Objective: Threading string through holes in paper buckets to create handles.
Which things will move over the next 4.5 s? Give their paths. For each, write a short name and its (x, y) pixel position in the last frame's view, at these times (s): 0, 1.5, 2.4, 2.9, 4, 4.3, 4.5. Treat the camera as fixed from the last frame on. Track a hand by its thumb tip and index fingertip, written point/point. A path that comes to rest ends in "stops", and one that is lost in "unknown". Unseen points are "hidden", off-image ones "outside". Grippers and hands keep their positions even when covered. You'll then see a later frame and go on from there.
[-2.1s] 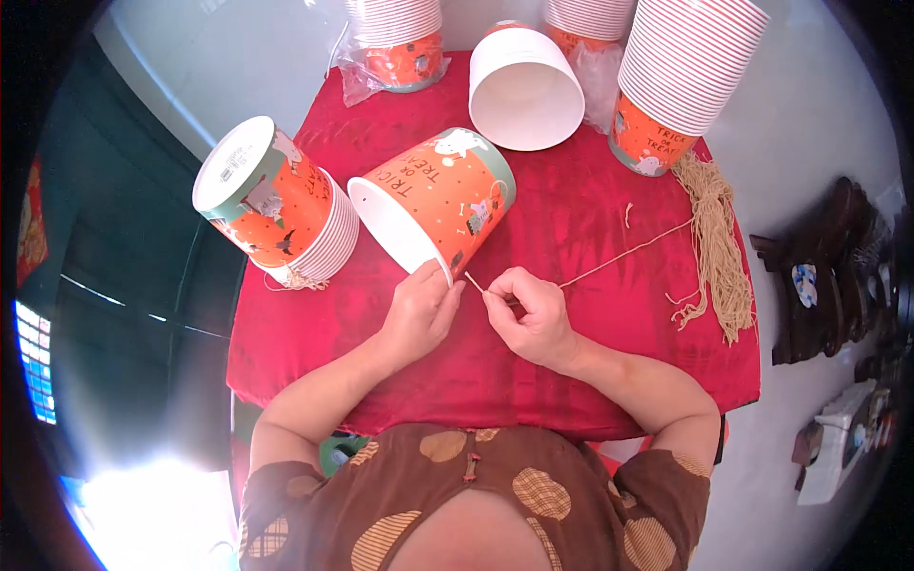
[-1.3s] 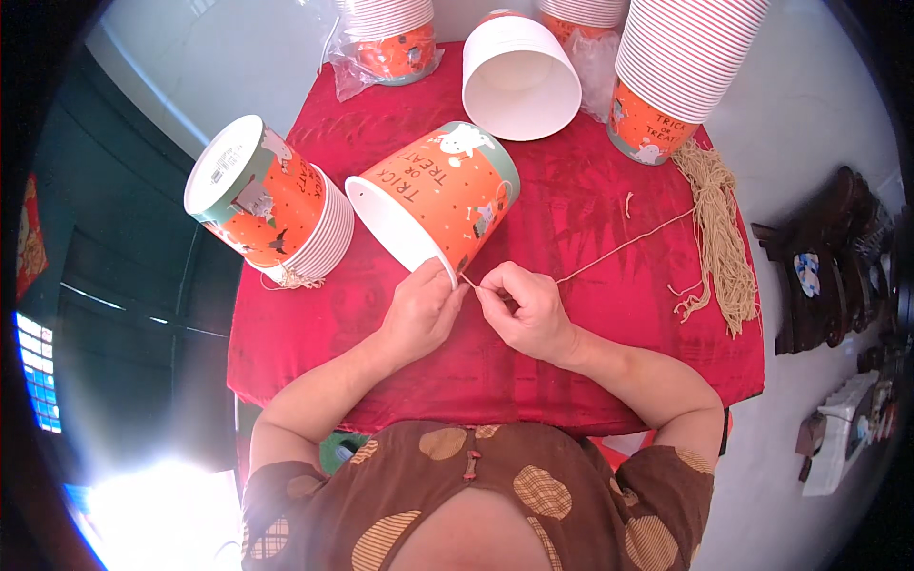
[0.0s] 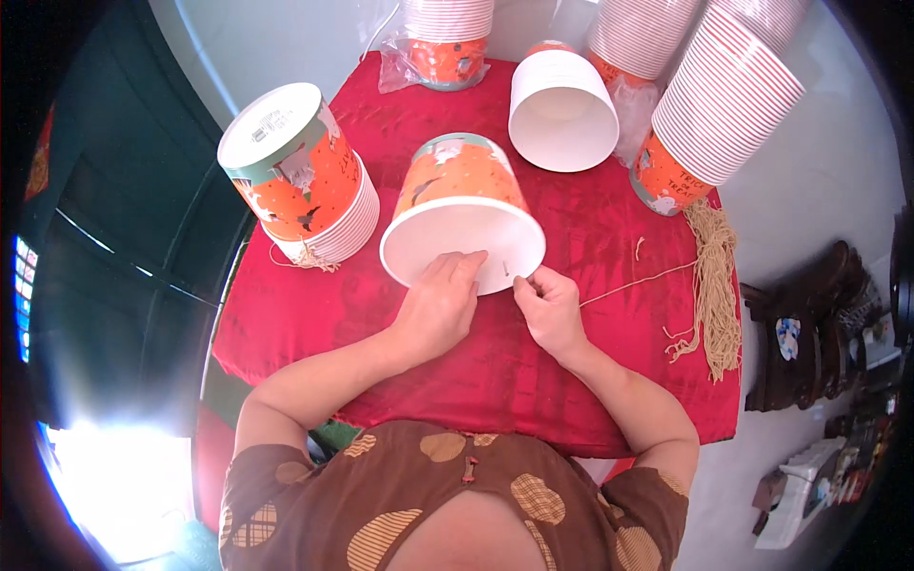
orange Halloween paper bucket: (461, 211) (447, 223) (433, 228) (455, 222) (442, 224) stops
piece of tan twine: (607, 294) (598, 289) (573, 306) (589, 298) (456, 385) stops
left hand: (473, 287)/(480, 258) (478, 280)/(472, 284) (478, 263)/(476, 278) (487, 284)/(488, 280) (486, 289)/(478, 288) stops
right hand: (517, 279)/(510, 284) (508, 268)/(520, 279) (487, 317)/(495, 317) (509, 275)/(511, 272) (494, 307)/(485, 289) (503, 287)/(498, 262) (501, 290)/(495, 270)

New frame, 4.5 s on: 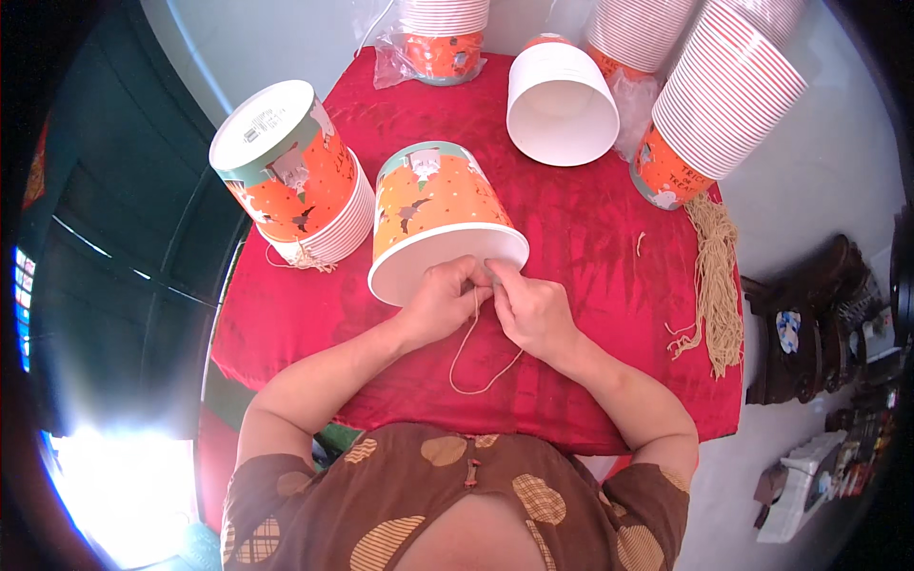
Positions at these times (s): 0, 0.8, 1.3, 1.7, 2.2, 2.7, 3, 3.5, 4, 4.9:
orange Halloween paper bucket: (444, 221) (441, 222) (439, 221) (438, 221) (438, 221) (440, 220) (443, 219) (456, 213) (464, 209) (451, 210)
left hand: (486, 289)/(479, 288) (479, 300)/(479, 295) (475, 295)/(473, 292) (476, 297)/(472, 292) (475, 300)/(476, 293) (471, 292)/(480, 285) (463, 292)/(479, 276) (463, 305)/(483, 263) (463, 301)/(485, 262) (469, 296)/(482, 272)
right hand: (501, 288)/(495, 268) (495, 293)/(499, 286) (498, 304)/(505, 304) (495, 306)/(502, 305) (495, 300)/(503, 300) (490, 304)/(497, 302) (493, 302)/(496, 305) (488, 298)/(492, 301) (498, 295)/(494, 294) (498, 292)/(496, 297)

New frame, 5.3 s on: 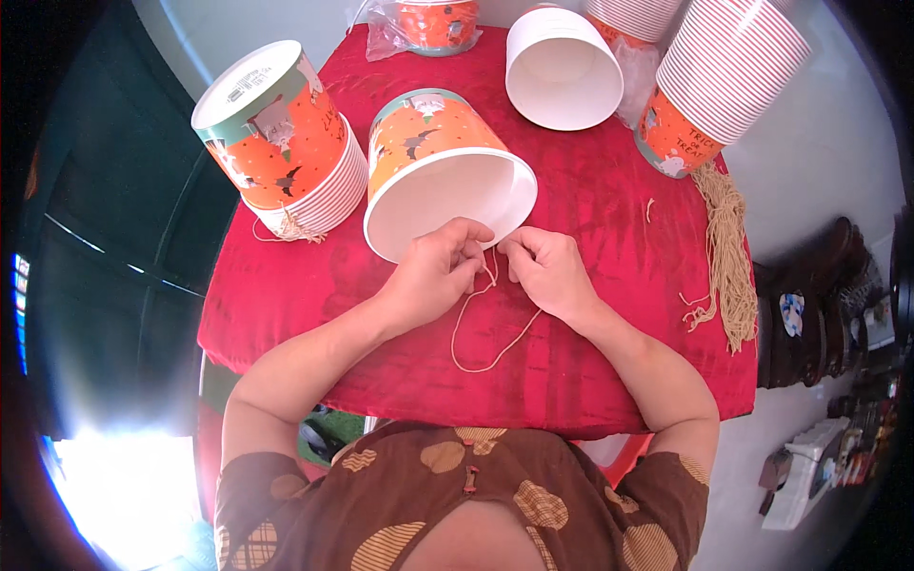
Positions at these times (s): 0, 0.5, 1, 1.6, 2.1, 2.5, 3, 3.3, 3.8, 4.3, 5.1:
orange Halloween paper bucket: (444, 171) (424, 175) (429, 174) (429, 174) (435, 174) (437, 173) (435, 174) (436, 173) (429, 173) stops
left hand: (473, 266)/(485, 244) (468, 250)/(473, 233) (474, 254)/(479, 249) (474, 251)/(477, 246) (477, 261)/(479, 253) (482, 268)/(487, 258) (475, 267)/(479, 259) (478, 263)/(481, 258) (471, 259)/(473, 254) (473, 265)/(475, 259) (472, 270)/(493, 243)
right hand: (510, 243)/(501, 248) (484, 282)/(508, 279) (496, 289)/(507, 285) (478, 318)/(478, 309) (477, 308)/(476, 295) (479, 303)/(479, 295) (506, 264)/(508, 246) (503, 263)/(504, 253) (502, 263)/(510, 257) (497, 265)/(500, 258) (498, 253)/(490, 268)

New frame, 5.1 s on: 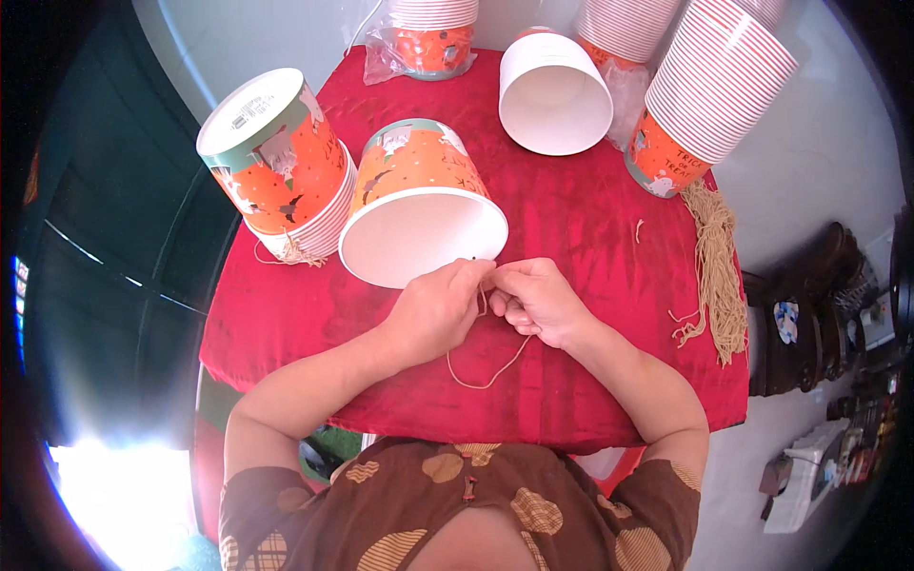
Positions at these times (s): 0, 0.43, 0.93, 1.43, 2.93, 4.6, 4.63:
left hand: (468, 293)/(487, 267) (453, 294)/(484, 243) (452, 289)/(481, 241) (453, 298)/(477, 243) (458, 288)/(456, 279) stops

